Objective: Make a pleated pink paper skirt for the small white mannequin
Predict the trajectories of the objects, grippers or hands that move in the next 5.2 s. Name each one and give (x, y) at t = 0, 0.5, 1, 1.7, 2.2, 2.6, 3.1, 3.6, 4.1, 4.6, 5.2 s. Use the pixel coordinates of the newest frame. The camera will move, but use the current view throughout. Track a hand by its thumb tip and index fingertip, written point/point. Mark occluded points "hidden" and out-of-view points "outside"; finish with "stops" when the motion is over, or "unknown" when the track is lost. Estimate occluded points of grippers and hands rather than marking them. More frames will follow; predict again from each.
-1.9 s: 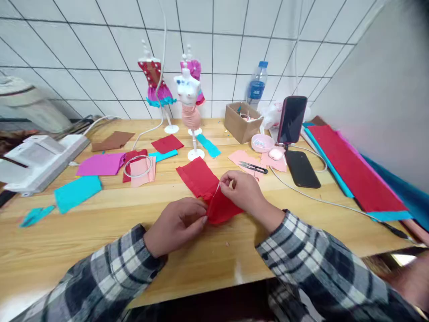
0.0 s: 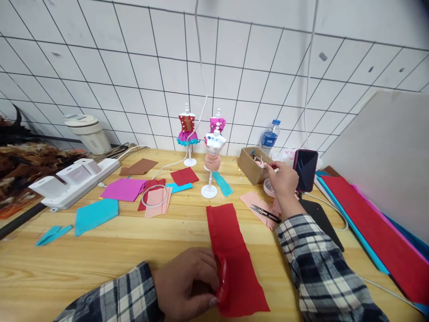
red crepe paper strip: (233, 258) (231, 255) (229, 246) (207, 234) (209, 231) stops
left hand: (223, 307)/(214, 303) (217, 296)/(211, 293) (218, 308)/(213, 310) (195, 236)/(192, 233) (207, 246)/(208, 231) (205, 245)/(208, 229) (208, 242)/(208, 229) (208, 243)/(206, 229) (208, 245)/(206, 230) (215, 245)/(206, 231) (213, 244)/(207, 221)
right hand: (269, 164)/(269, 165) (271, 174)/(276, 160) (235, 237)/(226, 224) (236, 272)/(233, 238) (247, 254)/(234, 249) (246, 252)/(234, 249) (237, 251)/(237, 250) (238, 245)/(246, 255) (236, 244)/(248, 255) (235, 244)/(246, 254) (243, 243)/(248, 242)

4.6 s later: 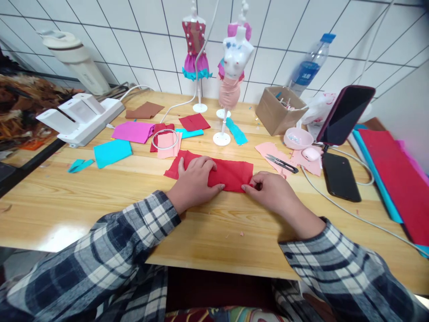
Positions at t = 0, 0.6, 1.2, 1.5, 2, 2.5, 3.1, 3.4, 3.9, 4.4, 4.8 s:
red crepe paper strip: (219, 173) (218, 172) (217, 172) (218, 172) (226, 158) (225, 162) (229, 168) stops
left hand: (224, 185)/(216, 173) (222, 184)/(217, 165) (226, 183)/(217, 163) (224, 182)/(216, 163) (214, 180)/(215, 160) (215, 175)/(219, 164) (224, 185)/(224, 173) (224, 197)/(227, 196) (218, 183)/(224, 167) (218, 199)/(221, 192) (218, 189)/(222, 192)
right hand: (244, 186)/(254, 194) (252, 185)/(257, 185) (246, 207)/(239, 185) (251, 203)/(246, 185) (235, 189)/(232, 180) (228, 208)/(218, 186) (236, 205)/(233, 201) (234, 208)/(230, 192) (236, 185)/(233, 180) (238, 185)/(233, 171) (238, 201)/(229, 182)

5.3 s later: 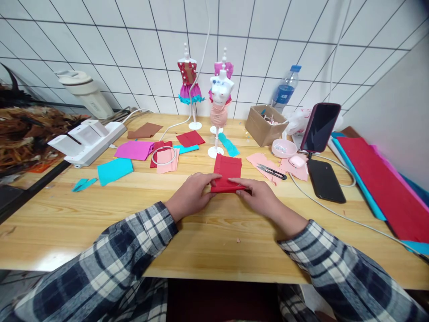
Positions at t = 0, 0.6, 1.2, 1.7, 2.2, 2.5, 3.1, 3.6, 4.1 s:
left hand: (214, 192)/(220, 177) (215, 183)/(215, 167) (222, 198)/(222, 198) (222, 199)/(222, 197) (216, 190)/(221, 186) (216, 191)/(221, 185) (217, 194)/(218, 184) (219, 199)/(220, 187) (215, 185)/(218, 170)
right hand: (238, 191)/(228, 180) (234, 187)/(234, 169) (237, 185)/(236, 165) (225, 202)/(226, 180) (231, 193)/(226, 177) (228, 199)/(229, 173) (228, 201)/(225, 178) (240, 192)/(228, 188) (232, 189)/(234, 172)

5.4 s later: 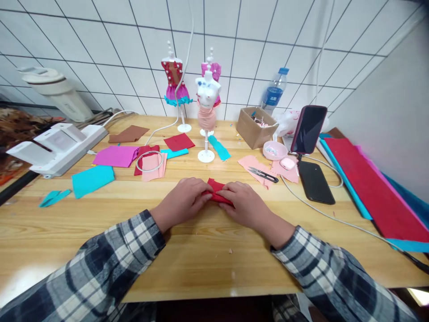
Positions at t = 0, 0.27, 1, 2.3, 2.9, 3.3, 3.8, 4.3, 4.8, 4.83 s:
red crepe paper strip: (217, 191) (218, 195) (219, 193) (213, 209) (213, 212) (216, 206) (211, 191) (217, 185) (205, 191) (205, 191)
left hand: (212, 198)/(212, 194) (209, 201)/(213, 194) (211, 202)/(212, 197) (215, 198)/(213, 203) (219, 209)/(219, 211) (220, 211)/(218, 212) (218, 203)/(219, 198) (210, 203)/(217, 177) (213, 194)/(211, 189) (213, 194)/(211, 187)
right hand: (222, 204)/(216, 196) (224, 205)/(212, 193) (225, 191)/(225, 172) (216, 194)/(213, 184) (214, 198)/(211, 192) (218, 191)/(216, 184) (213, 203)/(215, 199) (225, 194)/(223, 190) (219, 191)/(216, 196) (217, 194)/(217, 197)

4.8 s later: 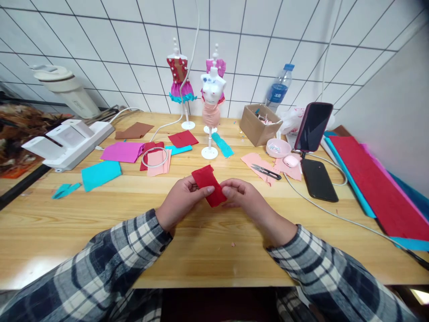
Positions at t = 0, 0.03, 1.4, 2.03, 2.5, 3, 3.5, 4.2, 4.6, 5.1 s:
red crepe paper strip: (209, 185) (209, 186) (194, 171) (191, 168) (191, 171) (193, 171) (193, 172) (192, 173) (192, 171) (201, 175)
black thread snips: (267, 172) (267, 172) (263, 171) (217, 191) (212, 196) (214, 195) (214, 193) (214, 193) (214, 194) (216, 203)
left hand: (217, 188)/(215, 183) (217, 188)/(215, 182) (203, 179)/(202, 179) (203, 174)/(203, 175) (204, 175)/(202, 180) (206, 177)/(206, 180) (207, 177)/(207, 182) (207, 176)/(205, 182) (205, 176)/(205, 180) (210, 184)/(210, 185)
right hand: (223, 185)/(220, 190) (221, 188)/(220, 191) (261, 173)/(262, 173) (217, 188)/(215, 200) (212, 197)/(212, 203) (211, 194)/(213, 201) (210, 193)/(212, 200) (211, 193)/(212, 201) (210, 195)/(214, 202) (214, 200)/(217, 211)

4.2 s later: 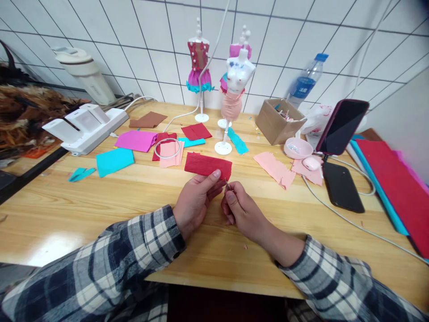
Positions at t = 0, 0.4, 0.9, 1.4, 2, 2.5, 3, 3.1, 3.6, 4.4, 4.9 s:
red crepe paper strip: (208, 166) (208, 165) (217, 169) (217, 172) (219, 174) (219, 174) (213, 166) (214, 167) (216, 169) (212, 164) (219, 174)
black thread snips: (229, 191) (229, 191) (231, 200) (232, 203) (231, 205) (231, 205) (229, 201) (230, 198) (230, 198) (231, 198) (232, 205)
left hand: (224, 172)/(220, 178) (222, 171)/(220, 175) (226, 180)/(225, 181) (227, 184)/(230, 183) (228, 186)/(231, 186) (230, 186)/(232, 186) (224, 176)/(223, 177) (225, 177)/(223, 179) (229, 179)/(226, 182) (224, 175)/(223, 175) (230, 187)/(232, 186)
right hand: (226, 190)/(225, 198) (225, 191)/(227, 199) (229, 197)/(230, 210) (229, 199)/(230, 210) (229, 202)/(232, 212) (229, 202)/(230, 211) (227, 198)/(230, 208) (227, 198)/(229, 207) (228, 197)/(230, 206) (230, 199)/(233, 209) (230, 201)/(231, 210)

